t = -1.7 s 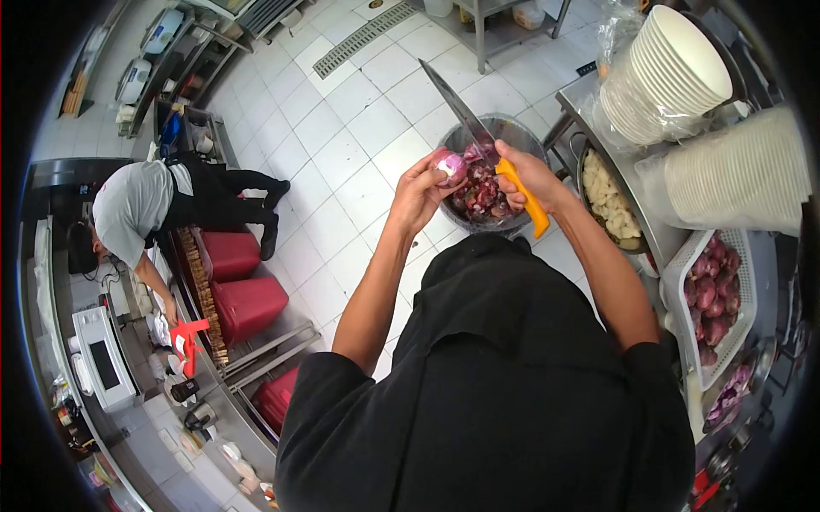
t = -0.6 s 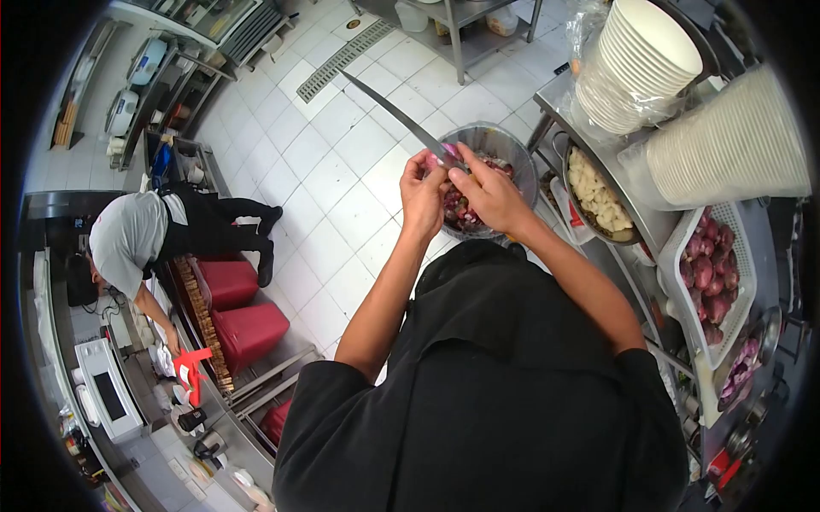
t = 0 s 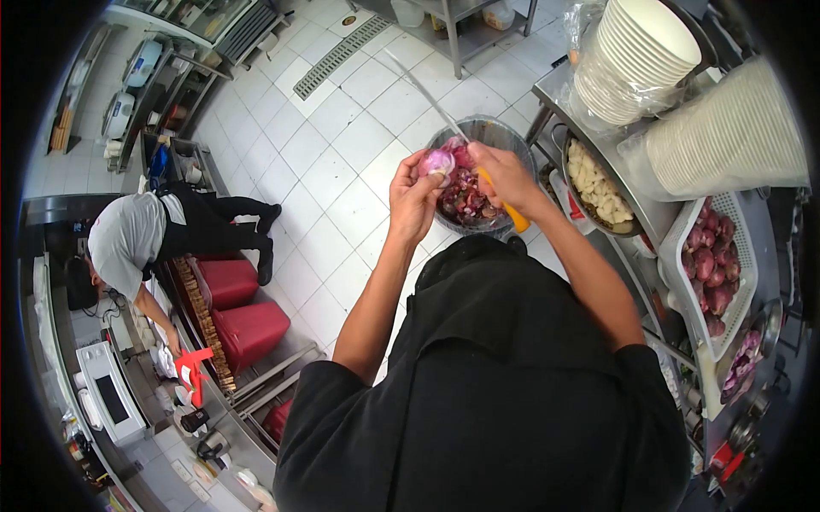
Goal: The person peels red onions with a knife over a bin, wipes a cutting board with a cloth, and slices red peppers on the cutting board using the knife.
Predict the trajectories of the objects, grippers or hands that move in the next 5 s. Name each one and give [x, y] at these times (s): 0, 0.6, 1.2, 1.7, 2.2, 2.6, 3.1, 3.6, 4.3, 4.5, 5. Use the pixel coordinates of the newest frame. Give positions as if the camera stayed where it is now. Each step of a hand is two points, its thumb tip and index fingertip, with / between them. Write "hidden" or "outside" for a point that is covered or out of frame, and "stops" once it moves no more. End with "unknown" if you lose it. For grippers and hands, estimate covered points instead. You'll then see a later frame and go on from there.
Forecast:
red onion: [437, 164] [431, 157] [442, 150] [437, 160] [440, 160] [447, 150] [449, 149] [436, 155] [444, 146] [447, 151] [433, 154]
long knife with orange handle: [461, 137] [462, 134] [418, 137] [429, 138] [481, 135] [463, 136] [454, 131] [471, 122] [458, 134] [465, 134] [471, 137]
left hand: [439, 173]/[427, 149] [430, 161]/[418, 145] [446, 161]/[431, 145] [444, 168]/[430, 150] [439, 167]/[429, 146] [452, 157]/[439, 139] [454, 156]/[439, 138] [441, 162]/[434, 139] [446, 156]/[442, 130] [448, 161]/[444, 133] [433, 160]/[429, 144]
right hand: [473, 148]/[462, 162] [466, 143]/[473, 136] [458, 174]/[468, 141] [465, 167]/[461, 154] [485, 133]/[482, 142] [475, 153]/[474, 141] [475, 153]/[466, 140] [485, 131]/[488, 162] [478, 147]/[466, 147] [482, 147]/[471, 148] [479, 142]/[476, 138]

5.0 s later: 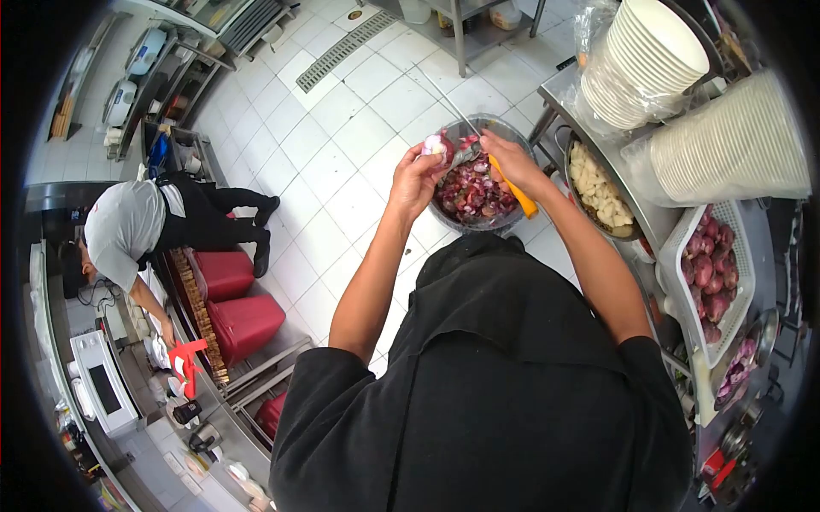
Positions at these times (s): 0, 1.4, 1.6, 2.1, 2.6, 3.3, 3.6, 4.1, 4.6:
red onion: [437, 150] [454, 145] [454, 144] [448, 149] [436, 149] [449, 145] [450, 151] [440, 159] [442, 150]
long knife with orange handle: [477, 134] [438, 128] [438, 126] [457, 132] [480, 133] [438, 128] [448, 134] [469, 138] [431, 136]
left hand: [437, 156]/[434, 139] [458, 155]/[457, 142] [459, 156]/[458, 143] [455, 162]/[448, 135] [438, 156]/[433, 137] [454, 152]/[448, 145] [456, 159]/[449, 143] [440, 163]/[434, 143] [447, 156]/[433, 145]
right hand: [484, 139]/[481, 136] [472, 158]/[475, 136] [472, 157]/[474, 135] [476, 152]/[468, 148] [484, 136]/[479, 138] [467, 156]/[468, 135] [468, 153]/[468, 136] [476, 141]/[471, 141] [461, 162]/[466, 137]

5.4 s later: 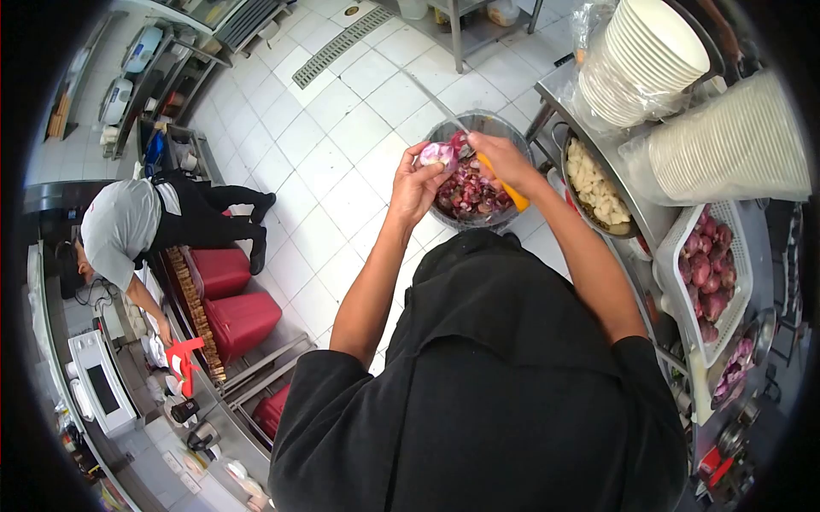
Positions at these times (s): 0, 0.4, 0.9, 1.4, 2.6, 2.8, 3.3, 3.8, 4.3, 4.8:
red onion: [438, 157] [429, 152] [435, 148] [432, 149] [429, 150] [428, 147] [432, 143] [430, 145] [435, 141] [428, 152]
long knife with orange handle: [464, 131] [470, 132] [446, 133] [436, 131] [405, 146] [406, 142] [404, 135] [414, 139] [420, 137] [452, 120]
left hand: [439, 163]/[430, 143] [429, 155]/[423, 140] [431, 149]/[428, 141] [436, 152]/[426, 138] [416, 158]/[430, 141] [416, 157]/[425, 135] [426, 157]/[424, 128] [427, 162]/[424, 127] [433, 156]/[429, 125] [420, 160]/[431, 134]
right hand: [471, 136]/[462, 143] [475, 134]/[472, 132] [458, 146]/[462, 136] [456, 154]/[458, 133] [444, 176]/[445, 144] [444, 174]/[446, 145] [445, 167]/[447, 140] [447, 166]/[444, 145] [452, 164]/[449, 143] [468, 137]/[465, 130]

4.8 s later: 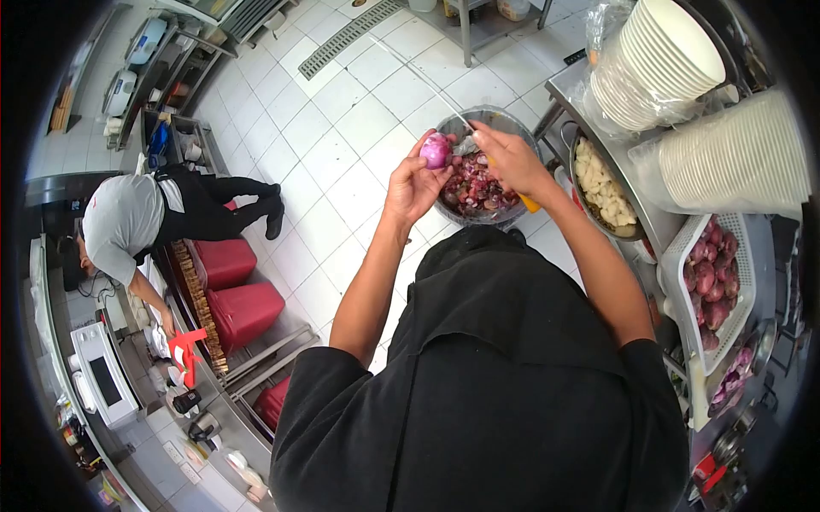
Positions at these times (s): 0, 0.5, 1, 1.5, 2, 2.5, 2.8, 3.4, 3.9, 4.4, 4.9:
red onion: [436, 151] [433, 155] [469, 199] [675, 335] [739, 396] hidden hidden hidden hidden hidden hidden
long knife with orange handle: [461, 119] [477, 129] [554, 229] [595, 359] [583, 416] [570, 412] [570, 410] [522, 431] [539, 439] [537, 447] [541, 439]
white plastic basket of unpeeled onions: [709, 282] [709, 282] [709, 282] [709, 282] [709, 282] [709, 282] [709, 284] [654, 342] [581, 353] [601, 304] [619, 290]
left hand: [427, 159]/[439, 132] [412, 154]/[434, 142] [472, 196]/[473, 182] [668, 350]/[685, 321] [730, 409]/[747, 387] [702, 339]/[687, 323] [699, 319]/[700, 314] [615, 378]/[626, 359] [554, 368]/[562, 356] [587, 313]/[586, 313] [614, 298]/[613, 294]
right hand: [476, 137]/[473, 129] [477, 131]/[482, 132] [550, 235]/[565, 228] [598, 357]/[596, 361] [593, 414]/[585, 414] [579, 405]/[575, 402] [572, 407]/[571, 404] [525, 431]/[521, 432] [541, 439]/[538, 441] [540, 446]/[533, 451] [545, 438]/[536, 443]

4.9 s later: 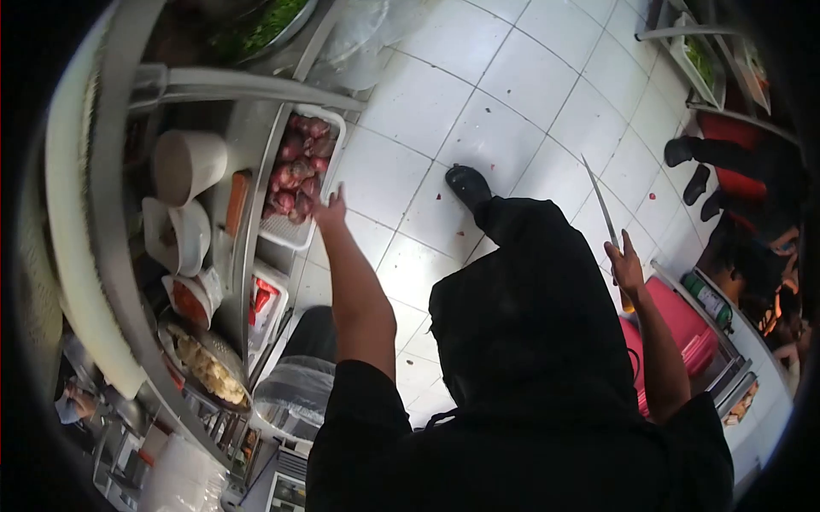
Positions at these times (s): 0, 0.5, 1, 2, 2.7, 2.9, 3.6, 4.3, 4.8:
long knife with orange handle: [612, 234] [597, 236] [612, 230] [628, 245] [602, 195] [612, 171] hidden hidden hidden
white plastic basket of unpeeled onions: [300, 173] [193, 259] [193, 259] [193, 259] [193, 259] [193, 259] [193, 259] hidden hidden
metal colander of peeled onions: hidden hidden hidden [316, 217] [284, 208] stops
right hand: [607, 243]/[624, 232] [596, 249]/[610, 230] [610, 241]/[621, 220] [622, 258]/[636, 240] [608, 226]/[623, 189] [618, 206]/[632, 166] unknown

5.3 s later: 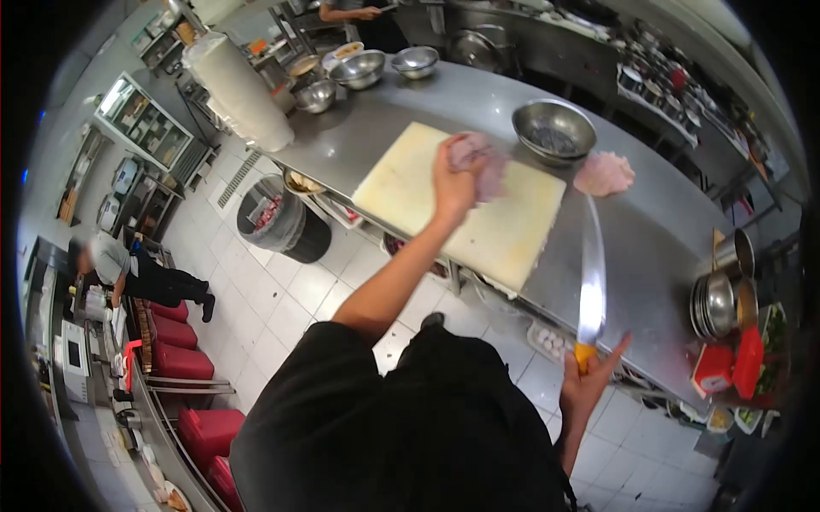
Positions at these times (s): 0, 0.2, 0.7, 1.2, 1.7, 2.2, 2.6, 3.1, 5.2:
long knife with orange handle: [592, 288] [605, 294] [570, 296] [584, 284] [604, 265] [575, 237] [575, 237] hidden hidden
mauve-pink cloth: [479, 164] [415, 146] [438, 154] [447, 229] [392, 142] [386, 174] [279, 177] [295, 126] [291, 149]
left hand: [486, 162]/[467, 139] [433, 148]/[418, 128] [433, 156]/[439, 143] [419, 232]/[443, 230] [384, 148]/[392, 133] [356, 158]/[368, 152] [266, 167]/[270, 166] [284, 126]/[284, 121] [232, 348]/[234, 353]
right hand: [572, 357]/[626, 333] [583, 356]/[633, 339] [529, 348]/[586, 347] [547, 324]/[600, 330] [599, 300]/[635, 286] [386, 188]/[395, 175] [262, 198]/[268, 204] [328, 57]/[328, 59] [286, 145]/[291, 140]

